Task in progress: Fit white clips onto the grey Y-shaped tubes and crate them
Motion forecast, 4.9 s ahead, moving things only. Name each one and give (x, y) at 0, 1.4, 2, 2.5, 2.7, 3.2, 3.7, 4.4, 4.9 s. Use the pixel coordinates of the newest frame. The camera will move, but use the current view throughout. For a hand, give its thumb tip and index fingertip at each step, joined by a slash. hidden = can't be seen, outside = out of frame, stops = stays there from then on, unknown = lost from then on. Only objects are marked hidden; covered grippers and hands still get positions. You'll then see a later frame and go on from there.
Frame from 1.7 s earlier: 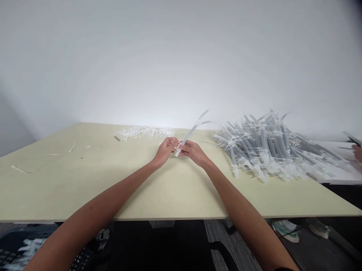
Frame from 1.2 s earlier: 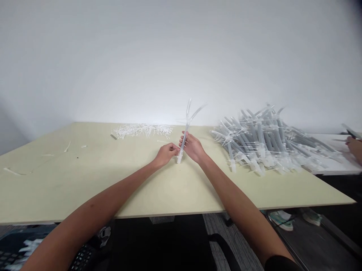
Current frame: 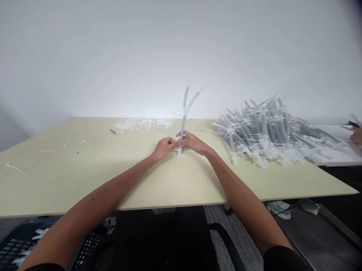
grey Y-shaped tube: (183, 125) (192, 122) (191, 121) (196, 122) (197, 122) (198, 121) (198, 121) (195, 125) (192, 126)
white zip-tie clip: (178, 146) (176, 141) (184, 132) (176, 134) (176, 135) stops
left hand: (177, 143)/(175, 146) (174, 140)/(174, 143) (185, 146)/(187, 134) (177, 135)/(175, 136) (177, 136)/(175, 137) (177, 136)/(175, 138) (176, 135)/(175, 139) (172, 134)/(172, 137) (173, 135)/(172, 140)
right hand: (179, 142)/(178, 136) (180, 138)/(182, 133) (188, 129)/(185, 125) (182, 133)/(184, 129) (180, 135)/(184, 129) (180, 134)/(184, 129) (180, 135)/(184, 130) (178, 138)/(182, 133) (176, 139)/(182, 133)

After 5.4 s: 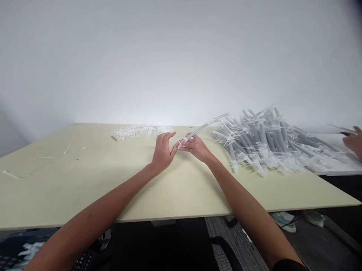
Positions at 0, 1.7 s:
grey Y-shaped tube: (199, 130) (178, 145)
left hand: (178, 145)/(177, 135) (174, 139)/(174, 146)
right hand: (184, 143)/(187, 137) (179, 141)/(171, 146)

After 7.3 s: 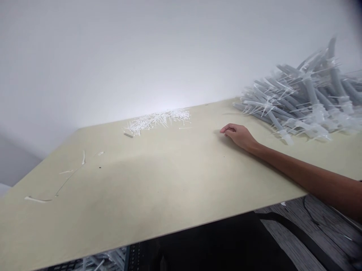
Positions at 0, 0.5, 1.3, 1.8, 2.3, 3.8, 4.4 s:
grey Y-shaped tube: hidden hidden (208, 114) (229, 99) (236, 123) (230, 138) (230, 140)
white zip-tie clip: (185, 128) (185, 128) hidden hidden (187, 129) (197, 128) (210, 130)
right hand: (227, 132)/(222, 133) (227, 130)/(221, 131) (216, 115)/(210, 107) (229, 102)/(225, 99) (234, 99)/(223, 103) (221, 116)/(211, 122) (223, 112)/(209, 120)

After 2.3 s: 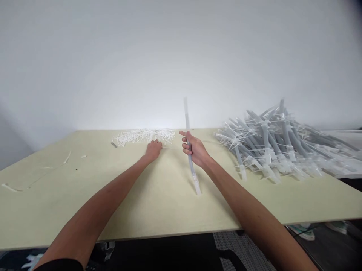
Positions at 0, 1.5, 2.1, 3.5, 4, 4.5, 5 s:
grey Y-shaped tube: (189, 151) (186, 162) (186, 164) stops
white zip-tie clip: (165, 148) (164, 149) (172, 152) stops
left hand: (161, 147)/(162, 147) (163, 149)/(163, 149) (170, 154)/(173, 152) (171, 156)/(174, 155) (172, 156)/(169, 159) stops
right hand: (188, 132)/(183, 133) (180, 143)/(174, 146) (183, 140)/(174, 144) (173, 151)/(175, 150) (173, 151)/(173, 152) (171, 156)/(174, 146) (172, 155)/(174, 146)

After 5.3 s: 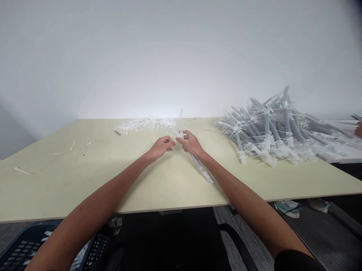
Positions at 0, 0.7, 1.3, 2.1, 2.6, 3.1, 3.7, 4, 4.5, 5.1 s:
left hand: (175, 142)/(174, 145) (173, 135)/(176, 141) (175, 136)/(175, 139) (174, 138)/(173, 149) (173, 136)/(175, 148) (173, 134)/(176, 140) (164, 140)/(165, 135) (164, 141)/(163, 138) (164, 137)/(163, 132) (151, 135)/(156, 131)
right hand: (177, 138)/(178, 133) (181, 133)/(178, 130) (179, 133)/(176, 131) (178, 133)/(177, 135) (179, 132)/(177, 135) (179, 131)/(178, 139) (182, 133)/(176, 134) stops

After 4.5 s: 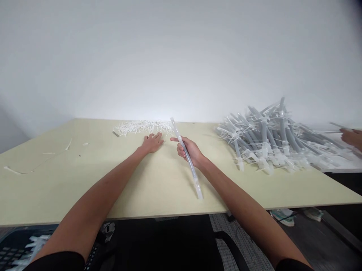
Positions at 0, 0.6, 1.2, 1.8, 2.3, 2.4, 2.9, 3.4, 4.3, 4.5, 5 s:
white zip-tie clip: hidden (156, 141) (156, 142) (166, 139) (163, 137) (168, 138) (173, 141) (177, 141) (176, 142) stops
left hand: (163, 140)/(162, 135) (150, 138)/(155, 134) (154, 143)/(158, 143) (165, 137)/(167, 140) (162, 135)/(164, 137) (165, 136)/(168, 139) (171, 140)/(174, 142) (174, 142)/(175, 145) (174, 143)/(174, 147) stops
right hand: (181, 137)/(173, 139) (181, 139)/(179, 139) (180, 141)/(184, 127) (177, 142)/(177, 142) (180, 138)/(176, 140) (180, 138)/(175, 140) (182, 133)/(176, 138) (182, 132)/(178, 139) (177, 138)/(180, 143) (177, 138)/(180, 143) (175, 140)/(177, 138)

